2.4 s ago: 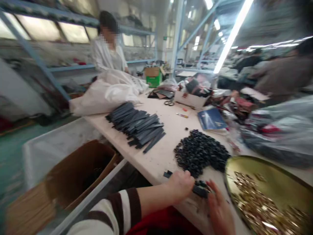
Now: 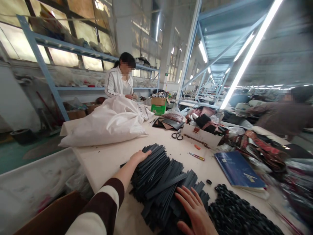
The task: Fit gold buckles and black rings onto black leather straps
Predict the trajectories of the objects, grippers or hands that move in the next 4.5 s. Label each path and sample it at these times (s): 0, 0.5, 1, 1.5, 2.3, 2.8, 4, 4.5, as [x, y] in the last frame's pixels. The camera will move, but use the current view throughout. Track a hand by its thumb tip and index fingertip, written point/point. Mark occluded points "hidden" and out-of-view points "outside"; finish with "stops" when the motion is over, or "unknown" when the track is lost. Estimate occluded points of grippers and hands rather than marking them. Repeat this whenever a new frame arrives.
pile of black leather straps: [165, 188] [167, 192] [175, 198] stops
left hand: [147, 154]/[144, 153] [140, 156]/[138, 154] [186, 186]/[180, 179] outside outside unknown

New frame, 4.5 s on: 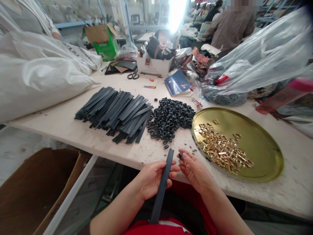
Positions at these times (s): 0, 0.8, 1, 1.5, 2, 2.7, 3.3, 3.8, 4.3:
black leather strap: [163, 185] [167, 173] [175, 168] [173, 160] [169, 152] [163, 156] [164, 157] [162, 169] [168, 169]
black ring: [180, 156] [177, 168] [178, 167] hidden hidden hidden hidden hidden hidden
gold buckle: hidden hidden hidden [203, 138] [181, 151] [174, 159] [173, 157] [179, 158] [172, 163]
left hand: [169, 163]/[175, 163] [174, 172]/[173, 178] [176, 166]/[176, 162] [176, 158]/[174, 167] [181, 151]/[177, 156] [171, 158]/[172, 161] [175, 158]/[173, 159] [169, 166]/[171, 171] [173, 169]/[176, 169]
right hand: [183, 154]/[180, 152] [178, 168]/[177, 165] [175, 170]/[174, 162] [202, 141]/[202, 144] [179, 156]/[184, 159] [179, 155]/[176, 148] [175, 158]/[173, 151] [181, 159]/[179, 154] [174, 164]/[173, 162]

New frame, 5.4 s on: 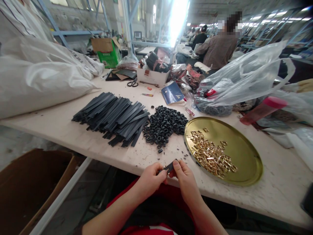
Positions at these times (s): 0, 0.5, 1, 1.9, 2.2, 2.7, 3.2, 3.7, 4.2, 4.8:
black leather strap: [165, 170] [160, 163] [146, 155] [155, 165] [155, 162] [160, 166] [162, 172] [167, 173] [170, 165] [163, 160]
gold buckle: [166, 172] [160, 163] [145, 157] [159, 162] [160, 162] [168, 166] hidden hidden hidden [182, 160]
black ring: hidden hidden [159, 147] [165, 161] [165, 162] [166, 166] [167, 172] hidden hidden [174, 160]
left hand: [166, 171]/[166, 177] [163, 167]/[161, 168] [150, 155]/[150, 159] [160, 165]/[164, 164] [159, 163]/[160, 158] [167, 168]/[165, 169] [167, 176]/[167, 174] [170, 179]/[173, 173] [170, 165]/[168, 172] [131, 133]/[130, 133]
right hand: [174, 163]/[171, 171] [166, 163]/[164, 168] [160, 150]/[158, 150] [165, 160]/[162, 159] [171, 155]/[162, 161] [169, 161]/[171, 169] [170, 171]/[169, 170] [172, 174]/[171, 177] [174, 165]/[171, 164] [180, 158]/[179, 154]

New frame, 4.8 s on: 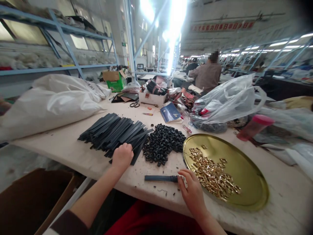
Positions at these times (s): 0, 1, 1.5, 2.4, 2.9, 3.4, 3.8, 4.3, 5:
black leather strap: [122, 155] [154, 178] [165, 169] [169, 178] [166, 168] [161, 178] [160, 184] [162, 182] [166, 183]
black ring: hidden [175, 145] [176, 163] [169, 179] hidden hidden hidden hidden hidden
gold buckle: hidden hidden hidden hidden [191, 150] [175, 169] [171, 181] [177, 174] [166, 181]
left hand: [132, 151]/[131, 151] [163, 161]/[163, 165] [168, 167]/[168, 174] [168, 180]/[169, 173] [168, 166]/[168, 172] [173, 167]/[167, 173] [174, 180]/[171, 183] [166, 183]/[167, 191] [169, 185]/[168, 191]
right hand: [179, 177]/[178, 172] [177, 147]/[174, 144] [176, 163]/[173, 159] [170, 180]/[172, 168] [191, 152]/[191, 154] [180, 172]/[179, 174] [173, 187]/[173, 189] [179, 174]/[179, 170] [170, 182]/[169, 185]

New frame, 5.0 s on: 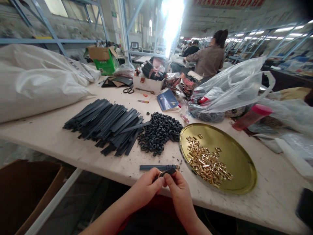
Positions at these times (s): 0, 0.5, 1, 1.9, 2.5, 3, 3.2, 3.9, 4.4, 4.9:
black leather strap: [161, 175] [165, 192] [157, 187] [138, 148] [159, 187] [154, 180] [151, 175] [156, 188] [165, 197] [162, 182]
gold buckle: [161, 174] [164, 175] [161, 179] [160, 173] [160, 170] [162, 173] [162, 172] [171, 182] [177, 190] [178, 185]
black ring: hidden hidden hidden [159, 147] [164, 169] [162, 179] [161, 177] hidden hidden [167, 185]
left hand: [165, 178]/[164, 183] [168, 182]/[165, 186] [165, 183]/[161, 190] [150, 152]/[151, 156] [160, 174]/[162, 166] [159, 176]/[157, 175] [160, 176]/[159, 176] [165, 186]/[165, 183] [167, 194]/[163, 208] [167, 188]/[163, 198]
right hand: [166, 174]/[165, 177] [170, 174]/[169, 181] [167, 181]/[165, 181] [159, 144]/[159, 148] [165, 168]/[163, 167] [161, 177]/[160, 178] [161, 172]/[165, 177] [165, 181]/[165, 184] [171, 187]/[168, 187] [170, 182]/[167, 180]

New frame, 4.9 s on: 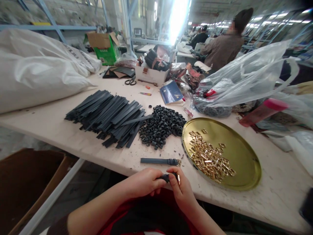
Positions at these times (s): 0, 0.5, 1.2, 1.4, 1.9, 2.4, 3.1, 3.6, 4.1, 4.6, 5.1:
black leather strap: [162, 178] [164, 175] [151, 163] [146, 160] stops
black leather strap: [137, 120] [137, 120] [139, 118] [144, 146] [146, 168] [150, 179] [155, 169] [161, 172] [159, 161] [161, 160] [153, 159]
gold buckle: [178, 178] [176, 177] [171, 162] [170, 161] [170, 161] [170, 161] [170, 161] [170, 161] [170, 161] hidden hidden
black ring: [167, 178] [166, 170] [165, 160] [166, 160] [166, 160] hidden hidden hidden hidden hidden hidden
black ring: hidden hidden hidden hidden [164, 142] [174, 152] [166, 161] [168, 164] hidden hidden hidden
gold buckle: hidden hidden hidden hidden hidden hidden hidden hidden [193, 139] [180, 149] [164, 162]
left hand: [167, 182]/[163, 191] [169, 177]/[164, 189] [132, 120]/[135, 121] [139, 136]/[147, 135] [152, 159]/[149, 140] [161, 172]/[166, 156] [162, 165]/[160, 174] [166, 173]/[169, 168] [165, 158]/[163, 162] [172, 159]/[170, 161] [163, 159]/[162, 162]
right hand: [171, 175]/[167, 173] [170, 174]/[166, 171] [173, 155]/[170, 154] [174, 149]/[171, 148] [165, 142]/[167, 144] [177, 150]/[173, 146] [168, 161]/[169, 157] [166, 166]/[167, 163] [195, 139]/[196, 142] [182, 148]/[182, 151] [165, 167]/[164, 170]

